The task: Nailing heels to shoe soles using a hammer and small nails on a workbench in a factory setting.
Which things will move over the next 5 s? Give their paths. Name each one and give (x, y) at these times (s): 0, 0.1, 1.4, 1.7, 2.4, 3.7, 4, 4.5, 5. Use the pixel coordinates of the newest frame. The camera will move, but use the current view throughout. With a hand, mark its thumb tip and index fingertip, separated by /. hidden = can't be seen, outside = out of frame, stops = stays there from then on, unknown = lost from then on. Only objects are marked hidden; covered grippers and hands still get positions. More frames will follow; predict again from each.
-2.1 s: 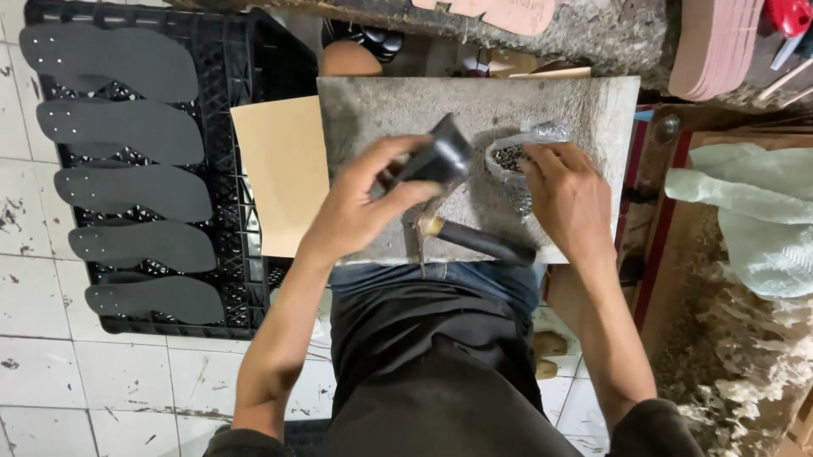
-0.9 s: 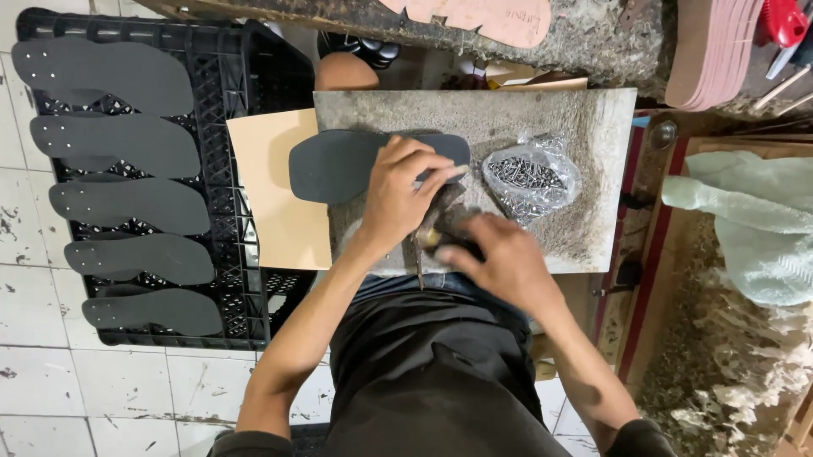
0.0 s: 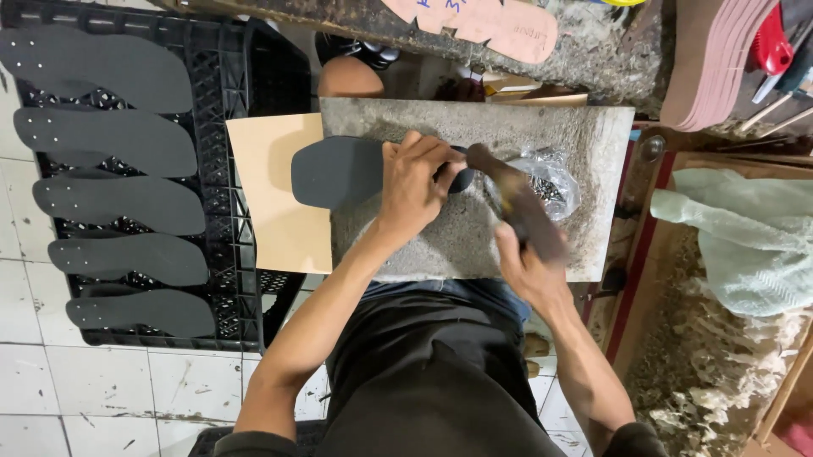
hammer with black handle: (516, 201) (513, 194) (503, 204) (491, 194) (447, 263) (462, 263) (456, 259) (477, 263) (521, 237)
black shoe sole with heel: (377, 171) (376, 168) (373, 173) (370, 173) (384, 179) (395, 168) (395, 168) (391, 170) (383, 171)
left hand: (461, 158)/(461, 162) (460, 156)/(460, 162) (429, 192)/(442, 151) (431, 187)/(439, 146) (441, 192)/(463, 158) (481, 243)/(484, 212) (468, 188)/(474, 184) (470, 175)/(470, 185) (463, 183)/(458, 189)
right hand: (495, 229)/(503, 199) (494, 226)/(498, 202) (495, 237)/(496, 219) (473, 232)/(495, 214) (472, 268)/(483, 251) (485, 228)/(476, 228) (455, 264)/(461, 240) (480, 285)/(484, 266) (502, 264)/(512, 246)

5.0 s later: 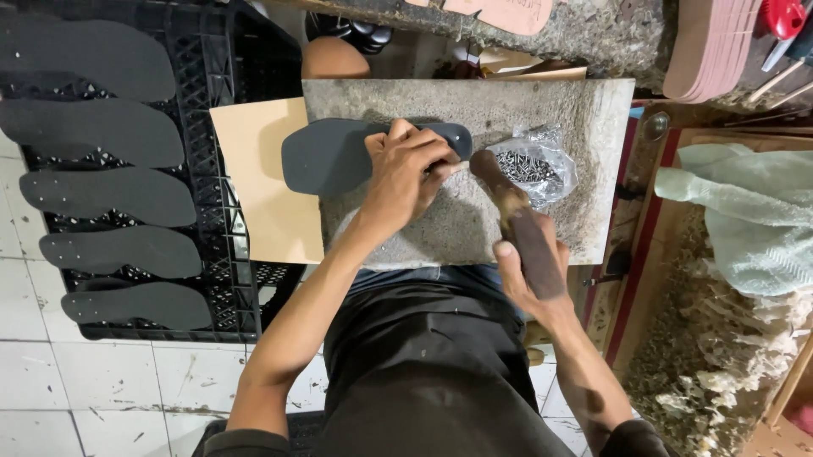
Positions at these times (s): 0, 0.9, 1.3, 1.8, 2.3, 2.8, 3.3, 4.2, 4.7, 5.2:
hammer with black handle: (516, 218) (540, 229) (552, 232) (481, 193) (482, 229) (449, 255) (449, 255) (442, 249) (503, 242) (492, 179)
black shoe sole with heel: (370, 152) (366, 154) (361, 159) (362, 154) (367, 154) (380, 156) (385, 164) (381, 153) (377, 156) (369, 159)
left hand: (455, 163)/(449, 170) (441, 179)/(440, 132) (432, 176)/(432, 123) (430, 174)/(431, 122) (435, 174)/(439, 122) (427, 172)/(447, 147) (418, 171)/(431, 167) (444, 144)/(444, 150) (443, 138)/(443, 148) (436, 140)/(435, 152)
right hand: (497, 248)/(507, 229) (517, 267)/(512, 253) (499, 263)/(508, 238) (471, 220)/(475, 201) (475, 247)/(487, 229) (509, 173)/(510, 165) (522, 168)/(522, 170) (445, 256)/(462, 235) (486, 272)/(501, 249) (480, 226)/(487, 210)

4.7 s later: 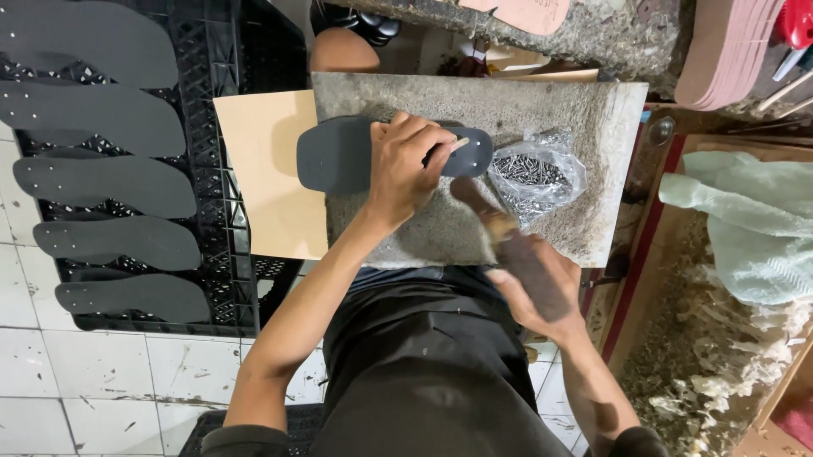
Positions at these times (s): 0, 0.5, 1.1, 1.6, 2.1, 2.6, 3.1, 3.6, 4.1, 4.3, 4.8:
hammer with black handle: (511, 244) (503, 179) (530, 185) (579, 235) (476, 213) (497, 206) (442, 254) (456, 257) (456, 257) (456, 257) (444, 252)
black shoe sole with heel: (387, 152) (378, 155) (378, 158) (375, 164) (376, 162) (378, 165) (381, 153) (390, 153) stops
left hand: (455, 136)/(454, 147) (448, 138)/(446, 150) (447, 179)/(436, 137) (423, 179)/(421, 134) (419, 178)/(421, 134) (418, 179)/(421, 135) (418, 165)/(444, 126) (430, 174)/(440, 151) (492, 207)/(496, 187) (489, 219)/(492, 203) (456, 159)/(448, 159)
right hand: (491, 272)/(507, 251) (487, 227)/(494, 210) (522, 233)/(515, 208) (528, 247)/(529, 236) (499, 244)/(501, 187) (487, 222)/(486, 194) (459, 269)/(482, 251) (514, 178)/(516, 176) (541, 187)/(535, 198) (497, 211)/(498, 219) (449, 271)/(468, 247)

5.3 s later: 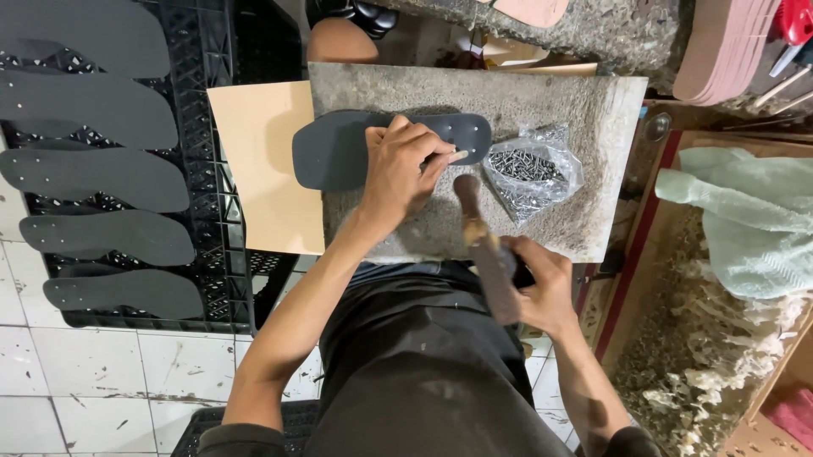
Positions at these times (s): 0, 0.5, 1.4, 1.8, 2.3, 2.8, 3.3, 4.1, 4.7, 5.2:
hammer with black handle: (485, 249) (493, 199) (596, 270) (541, 244) (509, 190) (448, 236) stops
black shoe sole with heel: (386, 143) (381, 146) (387, 146) (386, 147) (385, 147) (386, 146) (365, 149) (60, 18) (38, 13) (45, 19)
left hand: (456, 153)/(452, 156) (444, 158)/(444, 166) (422, 163)/(421, 115) (415, 165)/(421, 117) (418, 159)/(418, 113) (417, 174)/(422, 125) (386, 169)/(398, 175) (32, 32)/(42, 43) (55, 34)/(56, 43) (397, 103)/(400, 92)
right hand: (483, 271)/(495, 250) (490, 239)/(491, 205) (529, 278)/(527, 238) (475, 218)/(487, 185) (484, 227)/(490, 206) (453, 258)/(473, 237) (399, 189)/(398, 126) (130, 81)/(82, 38) (128, 72)/(71, 18) outside

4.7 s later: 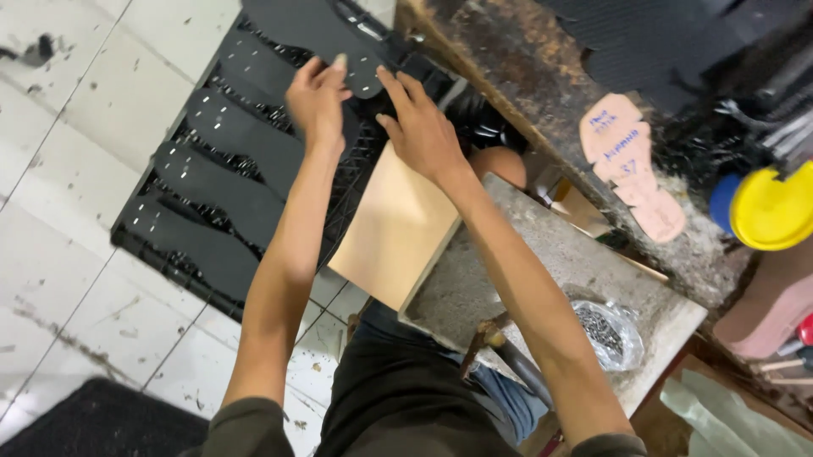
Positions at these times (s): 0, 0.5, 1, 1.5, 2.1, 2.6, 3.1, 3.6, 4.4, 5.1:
hammer with black handle: (506, 352) (506, 352) (506, 352) (506, 352) (506, 352) (506, 352) (506, 352) (506, 352) (506, 352) (566, 387)
black shoe sole with heel: hidden hidden (655, 67) (707, 91) (581, 349) (566, 400) (575, 380) (551, 285) (557, 288) (546, 282)
left hand: (340, 61)/(322, 58) (570, 252)/(572, 245) (577, 257)/(575, 249) (582, 256)/(581, 248) (611, 307)/(593, 298) (605, 362)/(584, 345) (587, 362)/(602, 347) (584, 321)/(595, 303) (601, 370)/(601, 363) (605, 306)/(597, 302)
right hand: (383, 118)/(381, 71) (662, 148)/(660, 133) (649, 58)/(723, 40) (725, 89)/(724, 109) (579, 373)/(580, 345) (583, 364)/(608, 320) (618, 361)/(619, 346) (611, 346)/(614, 346) (597, 366)/(579, 376) (562, 406)/(578, 393)

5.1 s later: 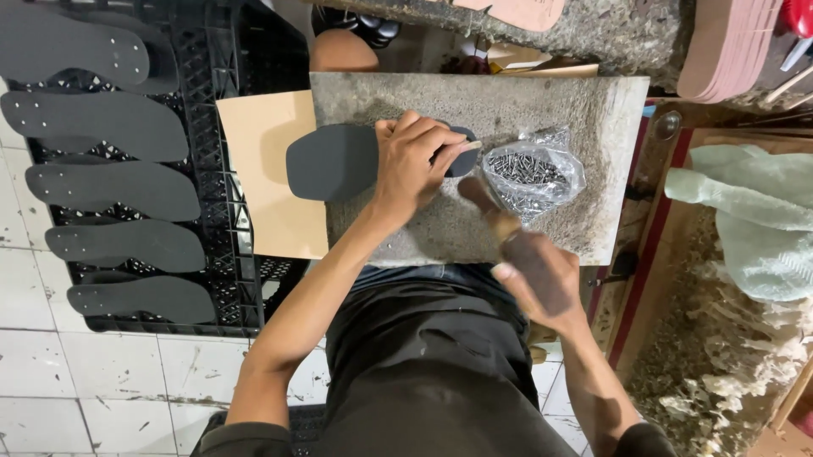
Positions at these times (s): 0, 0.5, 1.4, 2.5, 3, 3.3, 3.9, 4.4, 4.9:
hammer with black handle: (514, 244) (515, 180) (491, 186) (491, 192) (450, 260) (450, 260) (450, 260) (447, 257) (523, 214)
black shoe sole with heel: (375, 159) (368, 157) (358, 167) (364, 166) (372, 161) stops
left hand: (468, 144)/(462, 144) (459, 143)/(455, 146) (434, 185)/(428, 130) (429, 186)/(429, 132) (433, 170)/(457, 143) (442, 174)/(443, 147) (487, 220)/(488, 207) (461, 157)/(457, 161) (451, 160)/(455, 160)
right hand: (488, 269)/(501, 248) (497, 219)/(501, 191) (496, 218)/(491, 181) (485, 229)/(488, 207) (503, 194)/(507, 183) (509, 175)/(513, 173) (495, 207)/(495, 217) (455, 272)/(466, 250) (508, 249)/(510, 230)

